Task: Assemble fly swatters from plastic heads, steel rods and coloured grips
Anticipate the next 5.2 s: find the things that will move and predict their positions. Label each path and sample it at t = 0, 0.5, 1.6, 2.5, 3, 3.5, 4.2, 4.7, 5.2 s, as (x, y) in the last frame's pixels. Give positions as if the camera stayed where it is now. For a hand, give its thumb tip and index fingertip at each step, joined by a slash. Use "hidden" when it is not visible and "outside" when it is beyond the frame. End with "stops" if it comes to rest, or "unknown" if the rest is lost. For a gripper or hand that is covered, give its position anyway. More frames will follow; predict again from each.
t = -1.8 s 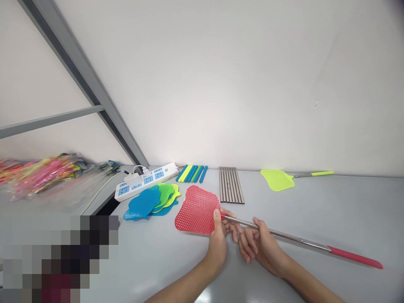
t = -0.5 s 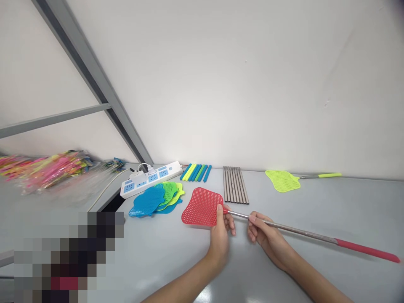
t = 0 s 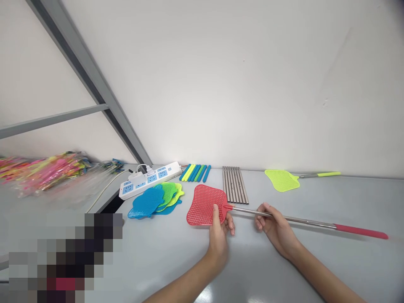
left hand: (216, 205)/(231, 219) (225, 208)/(239, 211) (231, 206)/(239, 218) (233, 207)/(233, 220) (231, 207)/(230, 224) (232, 207)/(229, 224) (230, 206)/(230, 221) (231, 206)/(228, 223) (219, 205)/(228, 214)
right hand: (265, 203)/(263, 218) (274, 198)/(272, 211) (271, 200)/(267, 212) (265, 210)/(261, 222) (263, 210)/(261, 224) (263, 209)/(260, 223) (262, 209)/(259, 224) (262, 210)/(259, 225) (260, 212)/(257, 229)

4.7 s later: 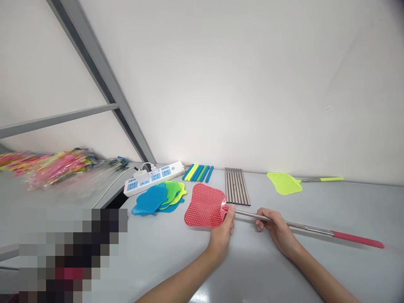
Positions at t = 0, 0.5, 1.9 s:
red fly swatter with telescopic steel rod: (269, 219) (268, 222) (271, 234)
left hand: (233, 206)/(230, 223) (221, 204)/(230, 214) (230, 215)/(237, 233)
right hand: (264, 211)/(260, 226) (262, 214)/(258, 230) (259, 222)/(270, 255)

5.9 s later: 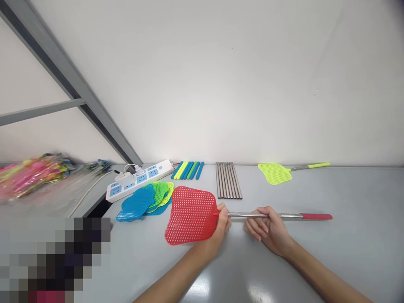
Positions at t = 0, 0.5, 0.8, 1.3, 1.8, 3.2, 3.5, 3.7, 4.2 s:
left hand: (227, 209)/(225, 226) (222, 209)/(217, 224) (219, 206)/(217, 220) stops

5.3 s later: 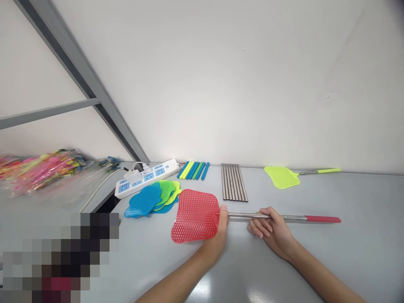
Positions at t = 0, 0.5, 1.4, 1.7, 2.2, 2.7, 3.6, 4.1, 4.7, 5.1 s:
red fly swatter with telescopic steel rod: (254, 215) (254, 215) (254, 217) (257, 221) (255, 217) (264, 210) (278, 205) stops
left hand: (225, 207)/(223, 221) (226, 207)/(222, 221) (232, 209)/(229, 232) (236, 213)/(233, 237) (235, 212)/(230, 232) unknown
right hand: (260, 209)/(275, 230) (260, 209)/(275, 230) (261, 211)/(275, 237) (259, 215)/(274, 242) (258, 213)/(274, 235) (265, 205)/(282, 223) (276, 197)/(289, 217) (275, 198)/(285, 218) (274, 199)/(288, 222) (272, 201)/(284, 221)

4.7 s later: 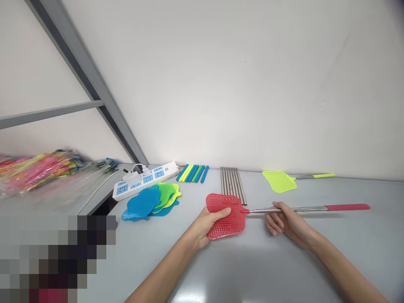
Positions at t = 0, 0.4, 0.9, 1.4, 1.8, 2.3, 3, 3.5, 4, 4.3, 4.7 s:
red fly swatter with telescopic steel rod: (279, 210) (278, 211) (280, 213) (276, 209) (270, 202) (271, 200) (257, 208) (257, 211) (255, 218) (253, 224) (250, 233)
left hand: (231, 208)/(234, 204) (230, 210)/(231, 207) (231, 212)/(233, 210) (229, 207)/(231, 204) (225, 201)/(228, 200) (221, 197)/(224, 197) (237, 219)/(241, 203) (235, 218)/(245, 211) (243, 227)/(248, 216) (241, 232)/(244, 234) (235, 245)/(244, 244)
right hand: (273, 203)/(287, 225) (271, 205)/(283, 225) (269, 205)/(281, 227) (271, 202)/(278, 223) (284, 192)/(286, 204) (292, 190)/(297, 203) (277, 197)/(280, 213) (275, 198)/(277, 215) (282, 196)/(284, 201) (283, 202)/(294, 218) (283, 205)/(295, 225)

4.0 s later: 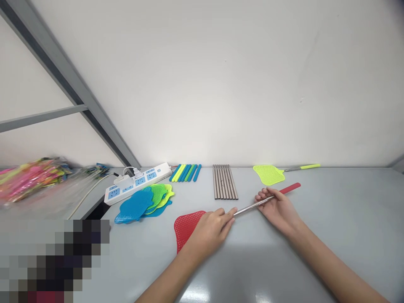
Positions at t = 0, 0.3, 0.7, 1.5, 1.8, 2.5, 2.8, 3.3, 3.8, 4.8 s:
red fly swatter with telescopic steel rod: (244, 210) (243, 216) (240, 225) (243, 229) (244, 225) (241, 221) (240, 223) (237, 227) (238, 230) (225, 214)
left hand: (232, 219)/(238, 209) (231, 224)/(235, 226) (226, 237)/(235, 236) (236, 232)/(235, 246) (237, 227)/(235, 242) (233, 224)/(234, 235) (231, 228)/(233, 236) (231, 229)/(232, 240) (234, 229)/(233, 243) (226, 214)/(223, 221)
right hand: (268, 188)/(270, 192) (270, 193)/(280, 207) (270, 196)/(281, 214) (266, 200)/(275, 220) (269, 198)/(276, 217) (292, 190)/(296, 198) (289, 195)/(295, 205) (287, 198)/(292, 209) (283, 199)/(287, 212) (274, 198)/(279, 205)

